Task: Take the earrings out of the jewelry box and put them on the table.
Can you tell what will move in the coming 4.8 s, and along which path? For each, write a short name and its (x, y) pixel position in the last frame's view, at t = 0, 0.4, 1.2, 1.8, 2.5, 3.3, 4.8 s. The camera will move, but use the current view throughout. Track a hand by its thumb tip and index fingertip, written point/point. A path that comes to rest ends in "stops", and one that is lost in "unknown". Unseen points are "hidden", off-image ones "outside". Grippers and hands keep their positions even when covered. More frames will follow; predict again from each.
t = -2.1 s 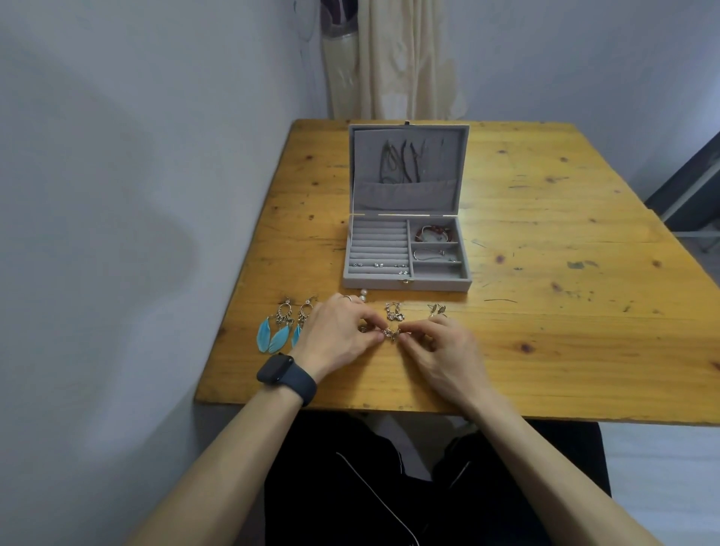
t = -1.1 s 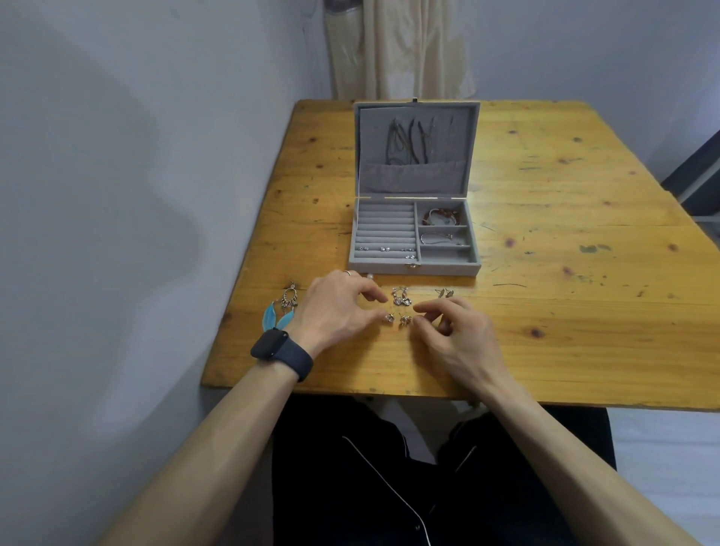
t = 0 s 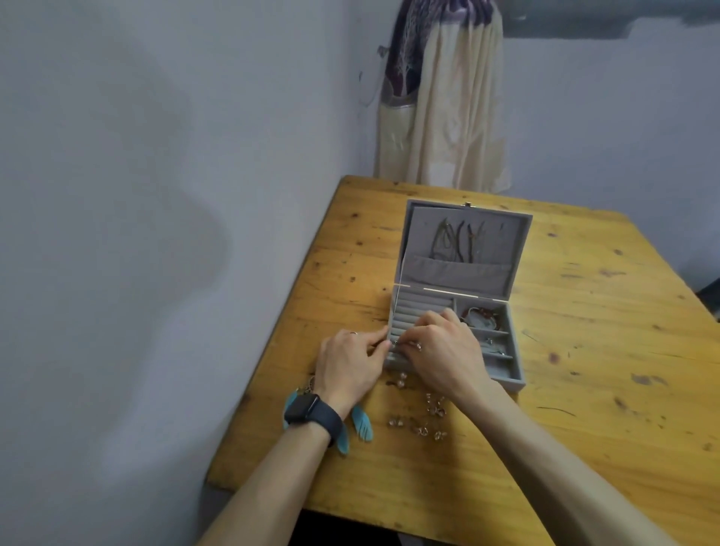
small stud earring: (389, 343) (396, 333) (399, 347) (460, 422) (477, 450) stops
small stud earring: (399, 344) (432, 339) (466, 350) (499, 424) (484, 452) stops
small stud earring: (425, 347) (425, 347) (425, 347) (425, 347) (425, 347) (425, 347) (459, 345)
left hand: (387, 336)/(386, 319) (395, 334)/(398, 320) (406, 341)/(400, 342) (464, 420)/(459, 416) (482, 447)/(472, 441) (454, 403)/(451, 394) (427, 339)/(428, 331)
right hand: (397, 337)/(396, 333) (432, 340)/(434, 338) (467, 353)/(467, 356) (502, 433)/(504, 430) (491, 455)/(490, 453) (492, 436)/(494, 425) (458, 347)/(461, 346)

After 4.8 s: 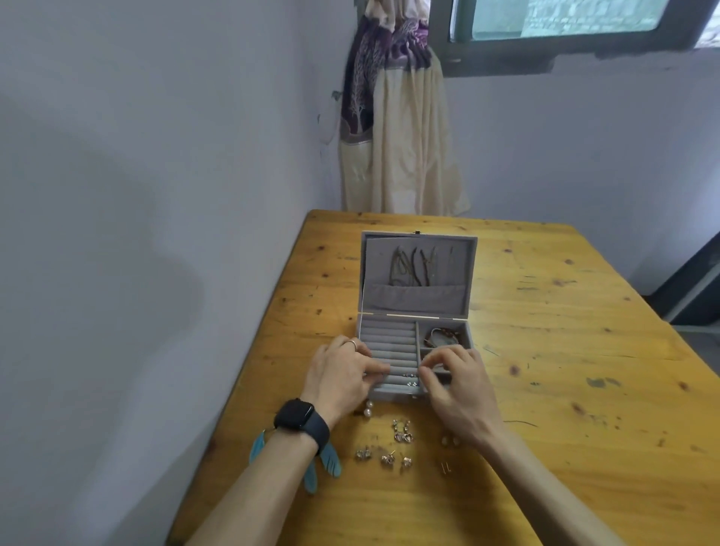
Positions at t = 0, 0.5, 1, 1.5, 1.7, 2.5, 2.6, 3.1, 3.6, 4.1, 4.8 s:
small stud earring: (388, 373) (382, 376) (365, 435) (353, 487) stops
small stud earring: (421, 368) (438, 378) (423, 450) (363, 486) stops
small stud earring: (407, 375) (407, 375) (407, 375) (407, 375) (407, 375) (407, 375) (407, 375) (407, 375) (408, 375) (408, 376) (391, 405)
small stud earring: (414, 375) (414, 375) (414, 375) (414, 375) (414, 375) (414, 375) (414, 375) (414, 375) (410, 376) (446, 360) (447, 424)
left hand: (389, 365)/(391, 357) (387, 368)/(383, 364) (367, 436)/(358, 431) (353, 486)/(348, 479) (354, 482)/(351, 475) (354, 478)/(351, 468) (353, 466)/(348, 455) (382, 370)/(387, 364) (384, 364)/(390, 364) (416, 373)/(414, 368) (389, 410)/(393, 402)
right hand: (419, 370)/(421, 369) (438, 381)/(441, 382) (426, 455)/(427, 453) (365, 490)/(370, 486) (364, 487)/(369, 485) (365, 493)/(368, 481) (373, 481)/(373, 468) (420, 371)/(410, 364) (408, 369)/(409, 369) (446, 360)/(445, 366) (447, 430)/(446, 429)

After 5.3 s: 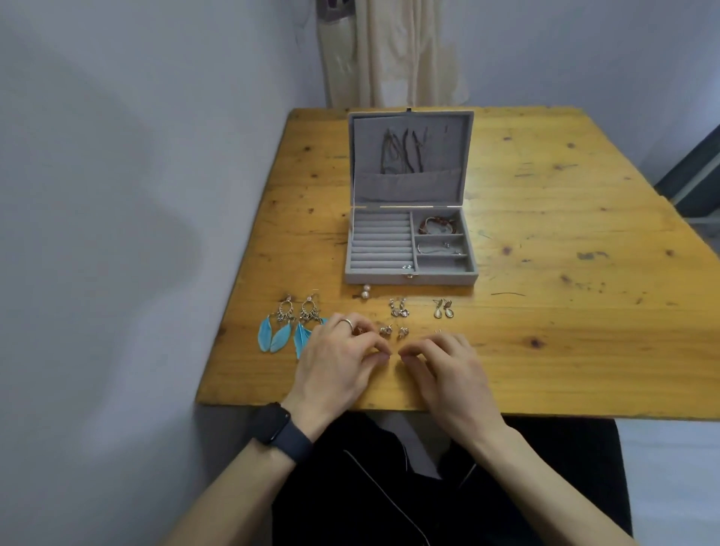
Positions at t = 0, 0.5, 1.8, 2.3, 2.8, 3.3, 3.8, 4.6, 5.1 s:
small stud earring: (405, 268) (405, 268) (405, 268) (405, 268) (408, 266) (410, 265) (409, 266) (432, 348) (437, 348)
small stud earring: (411, 268) (411, 268) (411, 268) (409, 268) (407, 269) (456, 287) (472, 303) (448, 354) (447, 352)
left hand: (388, 355)/(387, 351) (390, 353)/(388, 344) (378, 281)/(374, 275) (384, 262)/(386, 259) (387, 249)/(392, 252) (414, 260)/(417, 253) (401, 262)/(407, 264) (439, 340)/(433, 340) (438, 352)/(435, 345)
right hand: (408, 355)/(405, 353) (405, 360)/(406, 345) (421, 303)/(418, 290) (406, 268)/(403, 263) (403, 261)/(409, 266) (456, 291)/(457, 294) (474, 305)/(475, 309) (452, 356)/(454, 355) (451, 358)/(454, 355)

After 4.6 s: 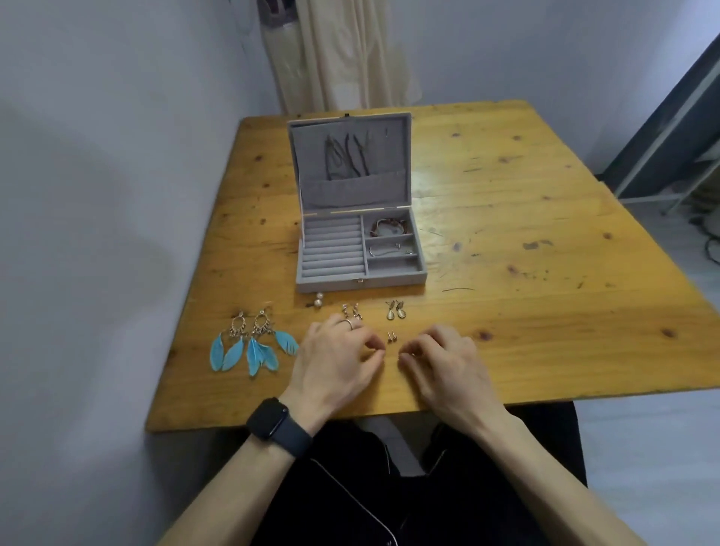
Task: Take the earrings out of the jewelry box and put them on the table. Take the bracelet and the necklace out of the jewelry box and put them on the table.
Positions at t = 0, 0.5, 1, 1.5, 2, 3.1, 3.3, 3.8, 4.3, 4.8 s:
cord bracelet with red charms: (388, 226) (388, 226) (388, 226) (388, 226) (388, 226) (388, 226) (388, 226) (388, 226) (388, 226) (374, 224)
left hand: (387, 342)/(383, 342) (389, 354)/(386, 348) (387, 352)/(383, 346) (388, 353)/(382, 351) (363, 260)/(362, 242) (361, 231)/(356, 216) stops
right hand: (403, 356)/(407, 355) (403, 359)/(406, 355) (402, 360)/(400, 349) (399, 359)/(400, 351) (403, 271)/(407, 261) (380, 209)/(383, 221) (407, 190)/(403, 201) (385, 196)/(385, 192) (383, 212)/(378, 212) (371, 217)/(381, 224)

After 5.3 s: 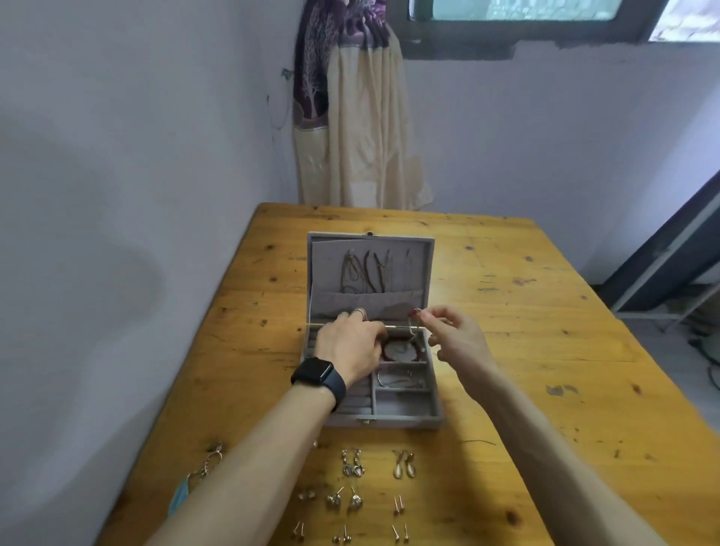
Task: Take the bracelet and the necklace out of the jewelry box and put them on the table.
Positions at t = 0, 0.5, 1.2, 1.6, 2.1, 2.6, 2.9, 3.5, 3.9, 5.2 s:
cord bracelet with red charms: (415, 325) (455, 332) (497, 370) (512, 396) (504, 405) (454, 354) (471, 381) (508, 440) (495, 424) (499, 438)
red bead bracelet: (401, 350) (405, 349) (413, 318) (401, 322) (397, 321) (425, 316) (449, 351) (467, 452) (460, 465) (502, 510)
left hand: (380, 335)/(384, 328) (386, 332)/(394, 336) (410, 302)/(409, 301) (394, 310)/(395, 312) (384, 317)/(390, 314) (413, 309)/(421, 308) (431, 340)/(439, 347) (463, 427)/(468, 421) (449, 441)/(455, 439) (491, 491)/(494, 482)
right hand: (421, 312)/(417, 320) (463, 313)/(454, 317) (508, 352)/(498, 354) (522, 376)/(510, 379) (509, 375)/(502, 379) (445, 320)/(433, 338) (465, 351)/(462, 365) (513, 415)/(511, 407) (504, 409)/(500, 403) (525, 513)/(520, 495)

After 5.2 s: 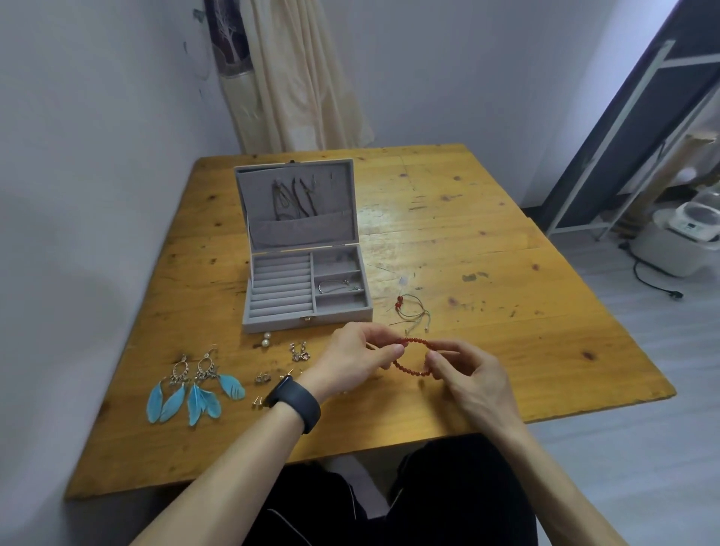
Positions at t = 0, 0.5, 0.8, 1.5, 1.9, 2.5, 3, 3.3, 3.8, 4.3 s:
cord bracelet with red charms: (411, 308) (411, 308) (407, 307) (435, 319) stops
red bead bracelet: (413, 357) (391, 355) (383, 348) (394, 326) (393, 329) (388, 332) stops
thin chain bracelet with red bead: (336, 287) (336, 287) (336, 287) (336, 287) (336, 287) (336, 287) (321, 284) (325, 264) (349, 251) (419, 296)
left hand: (403, 344)/(407, 340) (357, 316)/(359, 299) (387, 354)/(380, 334) (395, 334)/(390, 327) (380, 327)/(379, 311) (299, 291)/(297, 266) (296, 291)/(294, 265) (296, 291)/(295, 267) (301, 291)/(300, 269) (353, 279)/(333, 279)
right hand: (429, 354)/(425, 343) (403, 342)/(402, 334) (407, 320)/(412, 307) (440, 341)/(450, 322) (434, 338)/(438, 314) (324, 278)/(329, 278) (323, 273)/(324, 276) (319, 257)/(322, 273) (346, 234)/(348, 228) (421, 279)/(425, 272)

